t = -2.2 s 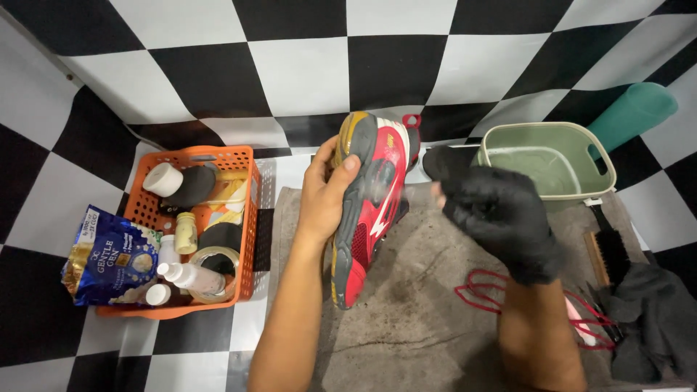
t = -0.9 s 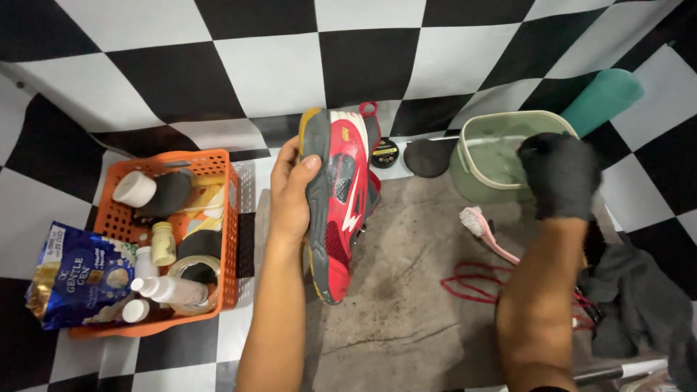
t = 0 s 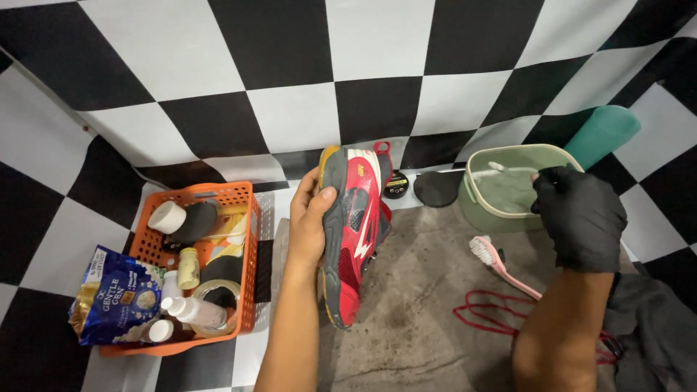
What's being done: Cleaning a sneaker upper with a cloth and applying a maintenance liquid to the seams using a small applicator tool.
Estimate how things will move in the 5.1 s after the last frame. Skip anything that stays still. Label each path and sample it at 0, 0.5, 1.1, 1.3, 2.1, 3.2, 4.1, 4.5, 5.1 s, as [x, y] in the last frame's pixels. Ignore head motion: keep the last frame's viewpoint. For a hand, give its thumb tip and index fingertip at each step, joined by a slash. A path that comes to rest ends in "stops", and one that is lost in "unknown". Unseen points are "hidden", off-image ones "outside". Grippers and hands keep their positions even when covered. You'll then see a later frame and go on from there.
red and gray sneaker: [353, 232] [352, 233] [352, 233] [354, 231] [361, 231] [361, 231] [356, 225] [357, 196] [355, 196]
clear toothbrush: [518, 172] [526, 161] [524, 152] [505, 150] [415, 202] [403, 230] [401, 199] [401, 170] [398, 163]
left hand: [332, 190]/[333, 168] [332, 192]/[333, 169] [332, 192]/[334, 168] [333, 191]/[333, 168] [348, 191]/[346, 165] [342, 184]/[344, 164] [330, 176]/[337, 159] [328, 153]/[335, 133] [331, 156]/[337, 138]
right hand: [537, 174]/[540, 186] [549, 165]/[545, 167] [551, 156]/[542, 162] [536, 154]/[524, 159] [447, 210]/[444, 194] [432, 225]/[439, 215] [431, 205]/[431, 188] [426, 180]/[428, 167] [417, 180]/[423, 159]

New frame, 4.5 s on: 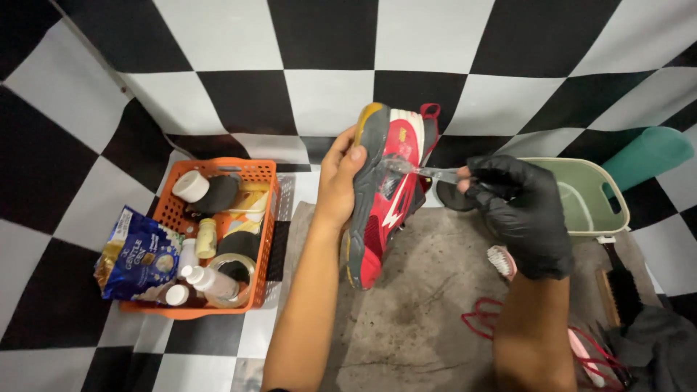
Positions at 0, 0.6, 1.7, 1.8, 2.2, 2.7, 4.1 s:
red and gray sneaker: [384, 194] [382, 194] [381, 196] [371, 199] [349, 243] [347, 248] [355, 239]
clear toothbrush: [433, 173] [431, 166] [438, 174] [450, 171] [474, 196] [454, 196] [521, 253]
left hand: [362, 147]/[370, 126] [363, 150]/[371, 131] [354, 153]/[367, 133] [342, 157]/[359, 137] [297, 199]/[326, 183] [292, 198]/[333, 181] [310, 217]/[328, 202]
right hand: [458, 187]/[463, 175] [448, 186]/[457, 164] [461, 183]/[467, 170] [473, 181]/[482, 167] [491, 209]/[502, 197] [475, 206]/[484, 189] [533, 276]/[543, 263]

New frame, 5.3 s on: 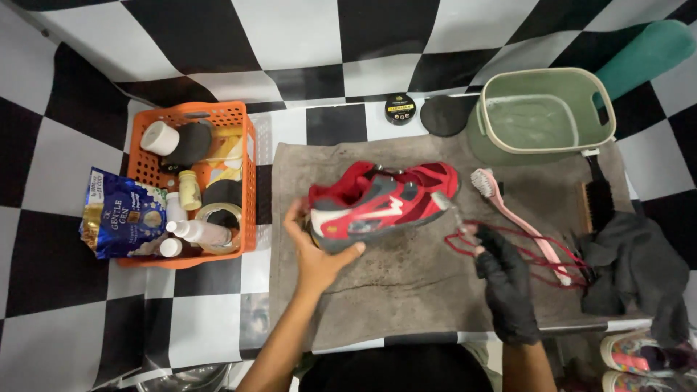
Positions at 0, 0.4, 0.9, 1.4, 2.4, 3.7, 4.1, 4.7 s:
red and gray sneaker: [380, 204] [383, 221] [382, 212] [382, 187] [380, 189] [392, 195] [403, 186] [393, 188]
clear toothbrush: [457, 221] [460, 223] [451, 234] [408, 218] [401, 219] [415, 213] [437, 218] [440, 222]
left hand: [361, 247]/[308, 207] [348, 273]/[333, 228] [345, 240]/[341, 235] [325, 207]/[332, 205] [319, 210]/[331, 206] [359, 235]/[348, 214] [365, 230]/[366, 227] [200, 225]/[168, 226]
right hand: [480, 248]/[473, 228] [479, 256]/[475, 236] [465, 265]/[466, 245] [423, 237]/[425, 220] [410, 246]/[411, 237] [426, 222]/[427, 211] [454, 241]/[458, 229] [456, 243]/[459, 235]

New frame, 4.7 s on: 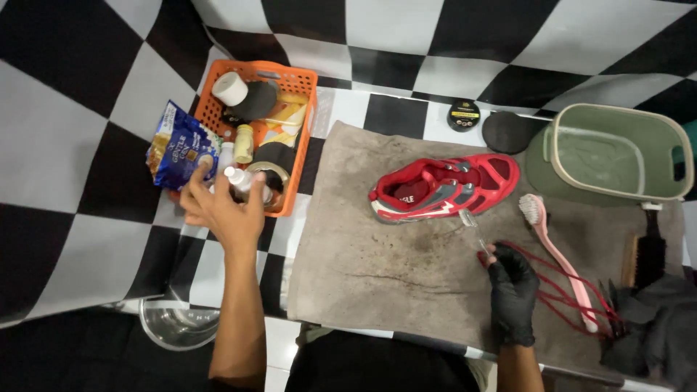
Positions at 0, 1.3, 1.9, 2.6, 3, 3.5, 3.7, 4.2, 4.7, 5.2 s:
red and gray sneaker: [442, 189] [442, 189] [442, 189] [442, 189] [442, 189] [442, 189] [442, 189] [448, 186] [449, 192] [427, 207]
clear toothbrush: [477, 234] [489, 236] [497, 236] [509, 232] [629, 180] [619, 151] [619, 176] [616, 191] [523, 225] [448, 256]
translucent spray bottle with white top: [247, 184] [393, 243] [417, 237] [241, 178] [257, 178] [268, 187] [276, 194] stops
left hand: [259, 174]/[228, 169] [430, 243]/[406, 247] [457, 234]/[436, 240] [246, 179]/[235, 164] [262, 176]/[248, 165] [270, 178]/[235, 155] [298, 197]/[267, 182] [432, 217]/[434, 188] [437, 203]/[435, 188] [405, 201]/[420, 185]
right hand: [489, 259]/[494, 251] [498, 255]/[503, 246] [503, 259]/[506, 249] [513, 259]/[516, 251] [624, 212]/[630, 199] [629, 151]/[621, 153] [636, 192]/[637, 181] [633, 218]/[640, 210] [534, 248]/[540, 236] [478, 268]/[477, 254]

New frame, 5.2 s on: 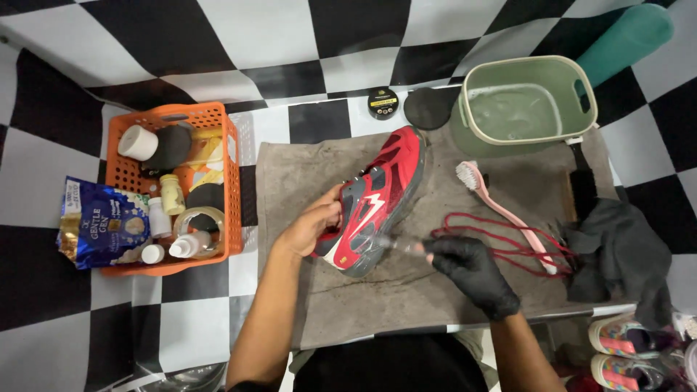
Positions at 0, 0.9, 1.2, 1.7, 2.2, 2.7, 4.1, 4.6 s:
clear toothbrush: [401, 246] [404, 233] [418, 208] [391, 239] [389, 253] [395, 235] [397, 228] [400, 228]
left hand: [341, 207]/[355, 185] [284, 200]/[357, 191] [281, 202]/[357, 189] [281, 200]/[357, 188] [279, 200]/[357, 188] [282, 199]/[364, 188] [293, 190]/[382, 190] [297, 190]/[381, 193]
right hand: [430, 249]/[426, 236] [422, 240]/[421, 228] [428, 228]/[429, 218] [408, 247]/[407, 237] [413, 248]/[413, 237] [410, 240]/[411, 231] [409, 231]/[409, 221] [415, 224]/[417, 214]

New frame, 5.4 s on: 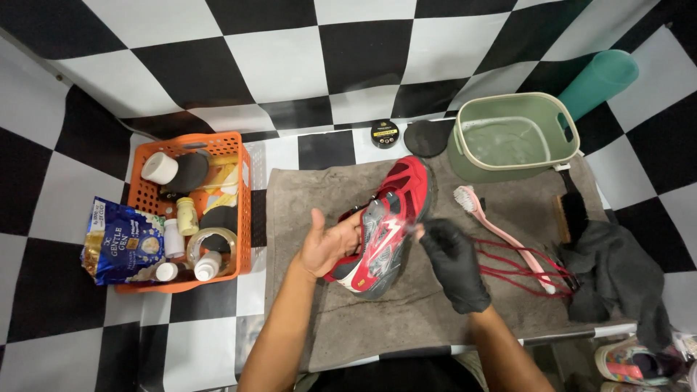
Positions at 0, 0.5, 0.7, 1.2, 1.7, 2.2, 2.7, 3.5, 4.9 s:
clear toothbrush: [405, 226] [420, 227] [423, 225] [423, 237] [424, 241] [438, 219] [432, 224] [445, 224] [429, 226]
left hand: [307, 210]/[380, 206] [303, 210]/[378, 206] [302, 212]/[376, 205] [305, 214]/[371, 204] [309, 220]/[366, 205] [320, 220]/[375, 205] [332, 220]/[386, 205] [334, 225]/[387, 206] [328, 223]/[385, 208]
right hand: [413, 235]/[414, 227] [437, 233]/[438, 227] [439, 234]/[438, 228] [440, 239]/[443, 230] [440, 247]/[442, 240] [451, 221]/[453, 211] [455, 221]/[455, 214] [465, 218]/[464, 211] [448, 218]/[448, 216]

